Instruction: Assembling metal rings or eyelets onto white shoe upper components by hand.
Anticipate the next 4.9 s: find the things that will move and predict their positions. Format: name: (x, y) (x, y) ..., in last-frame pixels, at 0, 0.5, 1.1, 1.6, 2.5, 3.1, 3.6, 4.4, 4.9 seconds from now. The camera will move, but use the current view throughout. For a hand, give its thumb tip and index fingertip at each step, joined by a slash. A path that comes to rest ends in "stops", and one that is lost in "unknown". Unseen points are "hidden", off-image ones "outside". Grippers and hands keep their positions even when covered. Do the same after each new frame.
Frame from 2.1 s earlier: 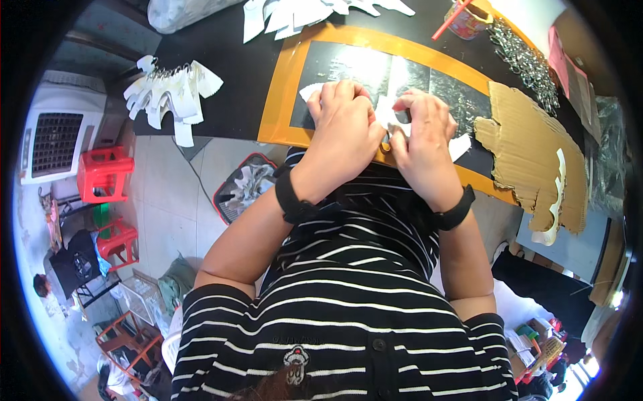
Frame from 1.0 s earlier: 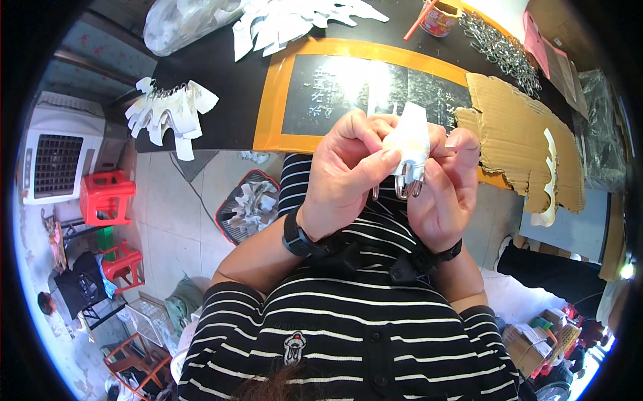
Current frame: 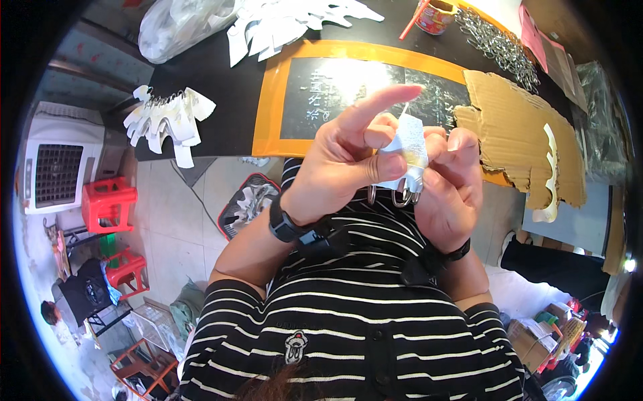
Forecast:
white shoe upper piece with metal rings: (410, 152) (410, 140) (420, 148) (412, 143) (420, 140) (425, 142) (416, 140) (367, 135) (345, 129)
left hand: (406, 167)/(406, 87) (411, 155)/(403, 91) (419, 165)/(426, 100) (408, 172)/(419, 91) (414, 163)/(418, 81) (417, 171)/(436, 87) (414, 159)/(418, 84) (333, 138)/(344, 108) (342, 157)/(341, 143)
right hand: (428, 179)/(446, 144) (415, 162)/(430, 123) (422, 147)/(432, 108) (420, 156)/(429, 92) (427, 155)/(425, 84) (421, 153)/(440, 89) (421, 140)/(435, 93) (388, 131)/(388, 98) (366, 140)/(356, 134)

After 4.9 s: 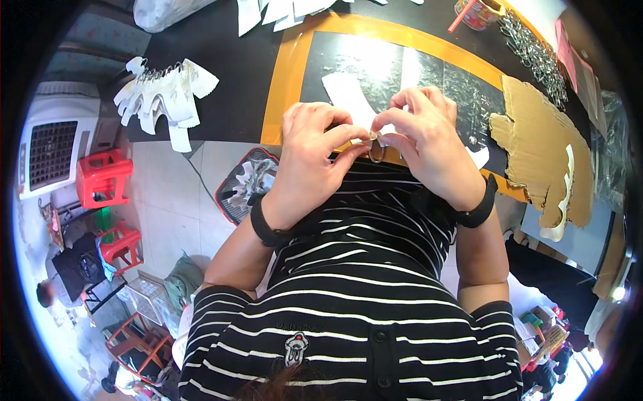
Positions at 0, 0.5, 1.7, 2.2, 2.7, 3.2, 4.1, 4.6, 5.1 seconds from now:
white shoe upper piece with metal rings: (368, 118) (374, 122) (375, 122) (376, 124) (382, 125) (379, 125) (377, 119) stops
left hand: (361, 150)/(362, 134) (362, 147)/(359, 137) (363, 146)/(361, 130) (359, 139)/(359, 130) (368, 142)/(365, 130) (366, 142)/(362, 129) (366, 134)/(358, 129) (360, 129)/(350, 128) (363, 135)/(355, 122)
right hand: (389, 133)/(379, 126) (383, 133)/(374, 122) (385, 140)/(389, 130) stops

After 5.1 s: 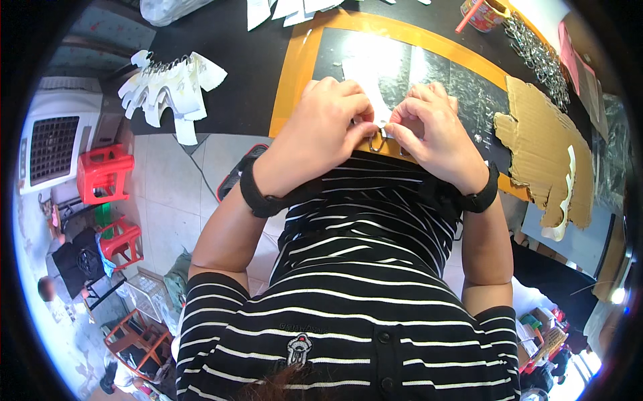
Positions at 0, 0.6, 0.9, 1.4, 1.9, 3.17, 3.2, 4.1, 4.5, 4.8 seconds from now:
white shoe upper piece with metal rings: (383, 114) (382, 112) (381, 113) (382, 114) (382, 111) (417, 140) (418, 137) (433, 138) (430, 144) (429, 164)
left hand: (371, 131)/(364, 118) (371, 119)/(357, 117) (367, 117)/(354, 118) (371, 119)/(358, 113) (361, 107)/(349, 107) (427, 168)/(426, 158) (425, 164)/(428, 163) (426, 136)/(441, 172) (417, 133)/(438, 149) (418, 217)/(440, 178)
right hand: (391, 127)/(398, 123) (387, 126)/(397, 123) (385, 125)/(397, 127) (387, 127)/(397, 124) (386, 116)/(389, 94) (434, 170)/(444, 129) (433, 173)/(446, 127) (449, 157)/(464, 130) (438, 176)/(460, 122) (456, 194)/(457, 105)

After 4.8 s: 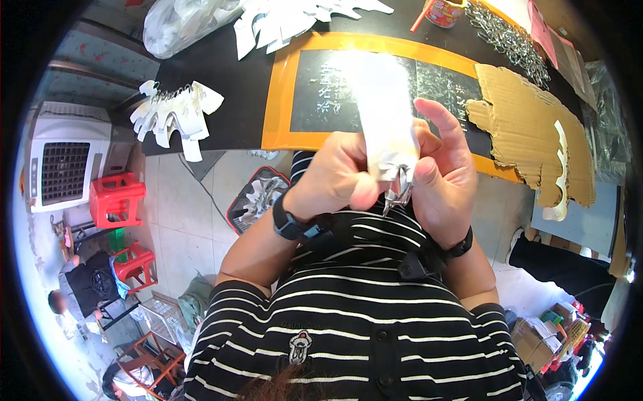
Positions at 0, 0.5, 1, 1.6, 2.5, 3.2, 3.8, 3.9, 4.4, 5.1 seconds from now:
white shoe upper piece with metal rings: (393, 148) (405, 151) (408, 154) (413, 161) (419, 152) (417, 193) (396, 197) (395, 199) (390, 208) (388, 134)
left hand: (380, 189)/(411, 163) (390, 172)/(402, 170) (399, 193)/(395, 169) (404, 187)/(404, 181) (402, 159)/(402, 163) (402, 177)/(401, 166) (415, 181)/(404, 176) (408, 193)/(402, 187) (420, 203)/(403, 210) (337, 123)/(357, 88)
right hand: (420, 168)/(415, 95) (408, 163)/(413, 83) (414, 163)/(433, 89) (427, 167)/(429, 95) (427, 159)/(431, 98) (441, 193)/(428, 102) (434, 165)/(426, 189) (434, 156)/(418, 192) (437, 146)/(413, 198) (417, 147)/(441, 107)

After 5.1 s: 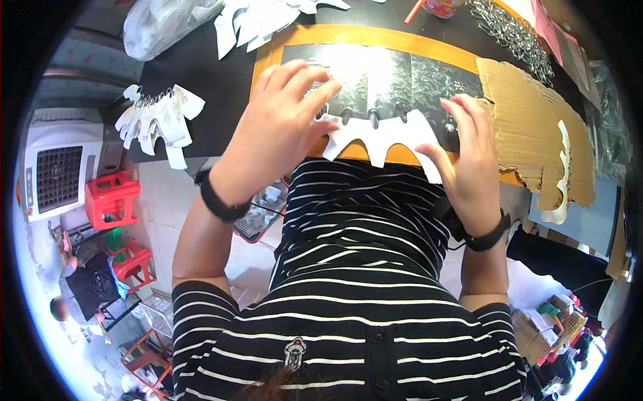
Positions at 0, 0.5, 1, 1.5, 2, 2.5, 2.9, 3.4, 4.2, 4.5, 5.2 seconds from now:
white shoe upper piece with metal rings: (380, 135) (369, 147) (368, 153) (369, 152) (368, 146) (367, 144) (369, 146) (364, 136) (355, 131) (356, 131) (342, 144)
left hand: (325, 124)/(345, 86) (369, 196)/(380, 160) (369, 193)/(379, 164) (362, 188)/(382, 162) (347, 187)/(361, 162) (349, 183)/(357, 155) (345, 189)/(359, 163) (332, 182)/(341, 157) (319, 170)/(319, 136) (314, 148)/(306, 124) (313, 126)/(336, 85)
right hand: (412, 149)/(440, 106) (400, 203)/(400, 165) (409, 199)/(414, 176) (410, 198)/(408, 174) (409, 193)/(406, 164) (384, 186)/(381, 154) (382, 186)/(378, 152) (385, 165)/(382, 140) (352, 171)/(350, 144) (358, 116)/(356, 99) (325, 170)/(332, 157)

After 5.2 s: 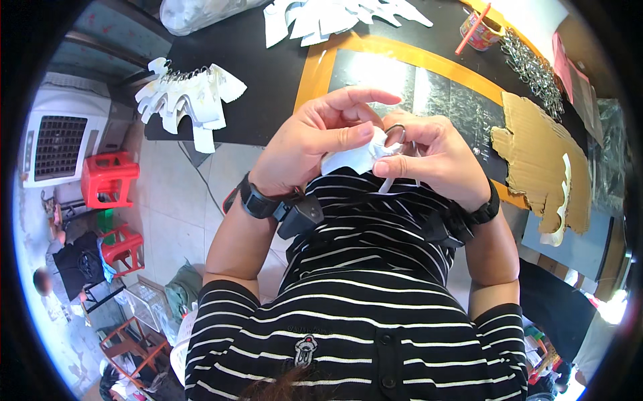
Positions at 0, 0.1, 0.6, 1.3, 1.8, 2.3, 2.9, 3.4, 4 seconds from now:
white shoe upper piece with metal rings: (374, 152) (379, 159) (397, 178) (370, 159) (356, 135) (342, 118) (175, 96) (185, 93) (185, 93)
left hand: (375, 130)/(394, 96) (384, 131)/(406, 100) (378, 122)/(400, 112) (347, 160)/(335, 99) (366, 104)/(397, 61) (363, 100)/(369, 86) (173, 99)/(157, 102) (167, 174)/(161, 169) (255, 244)/(256, 242)
right hand: (374, 174)/(379, 163) (381, 174)/(387, 168) (405, 169)/(386, 174) (385, 161)/(397, 145) (399, 158)/(388, 144) (385, 123)/(394, 71) (452, 150)/(448, 128) (480, 232)/(480, 226) (422, 277)/(418, 282)

